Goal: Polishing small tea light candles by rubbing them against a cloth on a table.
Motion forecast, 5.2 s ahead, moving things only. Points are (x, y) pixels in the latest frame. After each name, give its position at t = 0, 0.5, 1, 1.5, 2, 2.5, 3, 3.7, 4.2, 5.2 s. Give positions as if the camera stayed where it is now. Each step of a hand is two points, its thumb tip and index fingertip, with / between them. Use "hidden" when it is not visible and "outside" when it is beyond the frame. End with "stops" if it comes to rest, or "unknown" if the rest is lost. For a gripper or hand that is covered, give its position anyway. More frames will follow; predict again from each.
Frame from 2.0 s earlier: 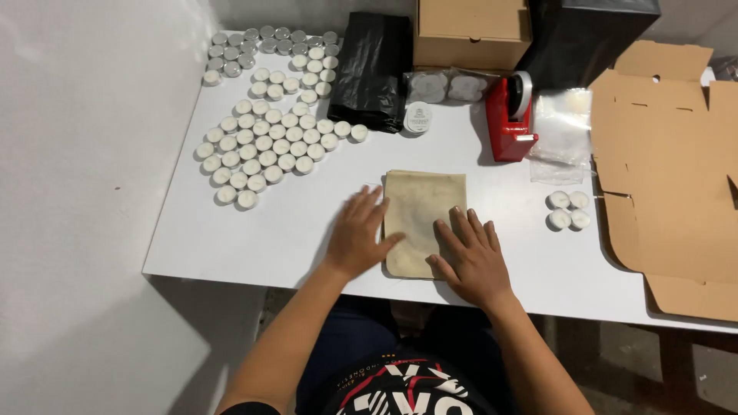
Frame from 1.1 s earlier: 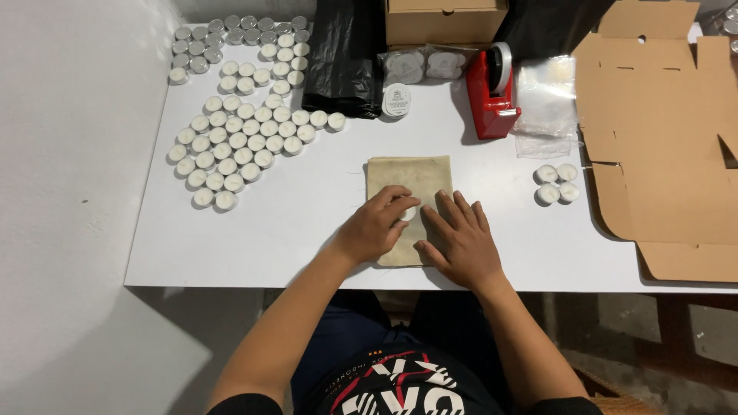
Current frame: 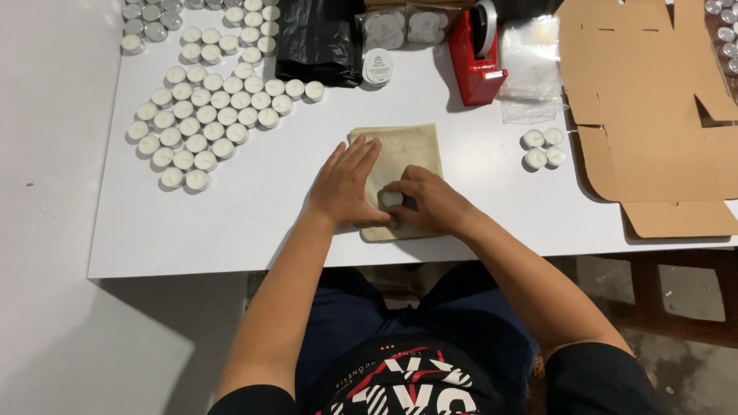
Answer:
white tea light candle in a metal cup: (392, 198) (399, 189) (410, 163) (414, 154) (397, 158) (393, 183) (401, 190) (401, 152) (387, 173) (397, 174)
right hand: (393, 211)/(388, 189) (398, 202)/(395, 178) (409, 173)/(408, 153) (410, 163)/(412, 144) (393, 169)/(392, 150) (392, 194)/(385, 174) (400, 201)/(393, 181) (397, 160)/(395, 144) (385, 184)/(380, 165) (400, 168)/(394, 163)

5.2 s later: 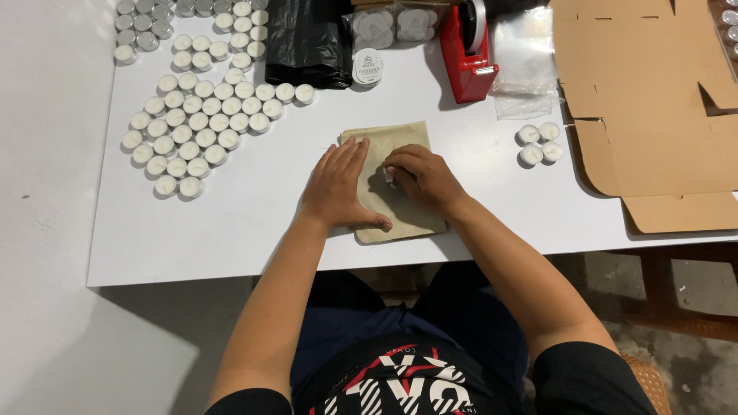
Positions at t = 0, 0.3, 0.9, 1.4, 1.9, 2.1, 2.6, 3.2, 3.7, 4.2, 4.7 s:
right hand: (392, 168)/(386, 163) (384, 184)/(387, 169) (383, 181)/(386, 170) (382, 177)/(378, 160) (389, 167)/(384, 162) (385, 176)/(383, 154) (385, 182)/(378, 161) (384, 170)/(378, 163) (380, 179)/(380, 164) (387, 174)/(383, 164) (385, 176)/(379, 163)

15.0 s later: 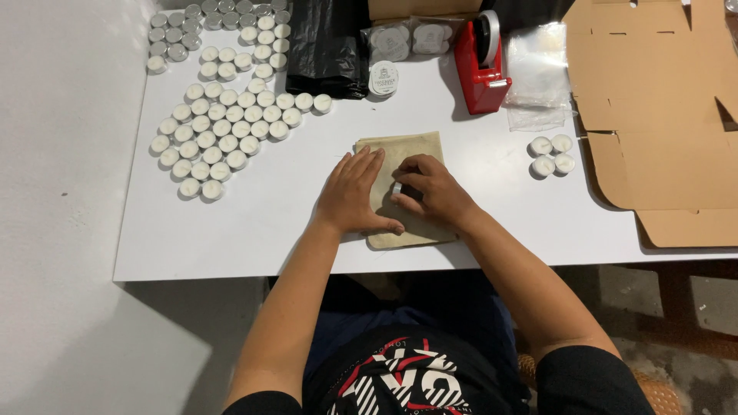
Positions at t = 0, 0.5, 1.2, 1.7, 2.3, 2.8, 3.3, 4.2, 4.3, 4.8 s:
white tea light candle in a metal cup: (397, 189) (398, 180) (402, 179) (399, 178) (412, 166) (399, 166) (401, 162) (413, 161) (400, 192) (432, 190)
left hand: (405, 231)/(383, 153) (405, 232)/(383, 153) (402, 230)/(383, 153) (388, 227)/(384, 153) (401, 229)/(382, 153) stops
right hand: (393, 197)/(399, 183) (400, 188)/(394, 172) (400, 195)/(393, 166) (398, 187)/(402, 174) (411, 173)/(409, 159) (399, 171)/(397, 162) (400, 168)/(398, 156) (413, 165)/(410, 154) (400, 198)/(397, 185) (434, 195)/(427, 182)

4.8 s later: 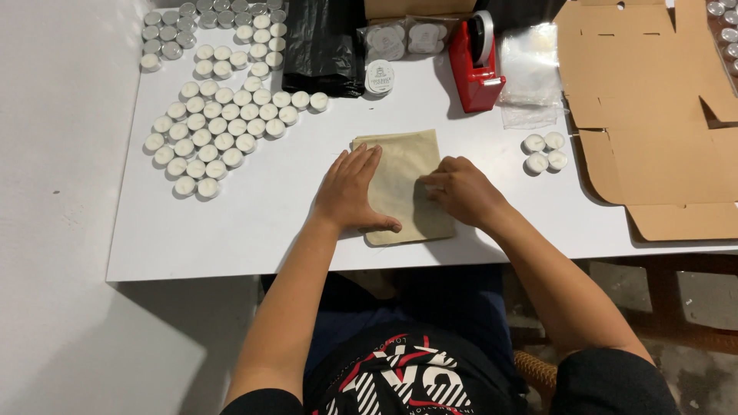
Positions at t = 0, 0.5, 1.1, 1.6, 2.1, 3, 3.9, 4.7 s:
white tea light candle in a metal cup: (429, 188) (429, 197) (433, 187) (436, 198) (437, 196) (414, 216) (389, 236) (411, 176)
left hand: (401, 229)/(379, 152) (426, 212)/(422, 147) (430, 216)/(416, 145) (436, 218)/(417, 146) (432, 217)/(416, 145) (377, 190)/(378, 159) (374, 188)/(377, 160) (373, 186)/(378, 161)
right hand: (431, 194)/(424, 181) (438, 203)/(427, 189) (438, 193)/(431, 179) (442, 206)/(434, 191) (443, 202)/(433, 191) (415, 224)/(405, 210) (390, 244)/(379, 230) (412, 183)/(408, 169)

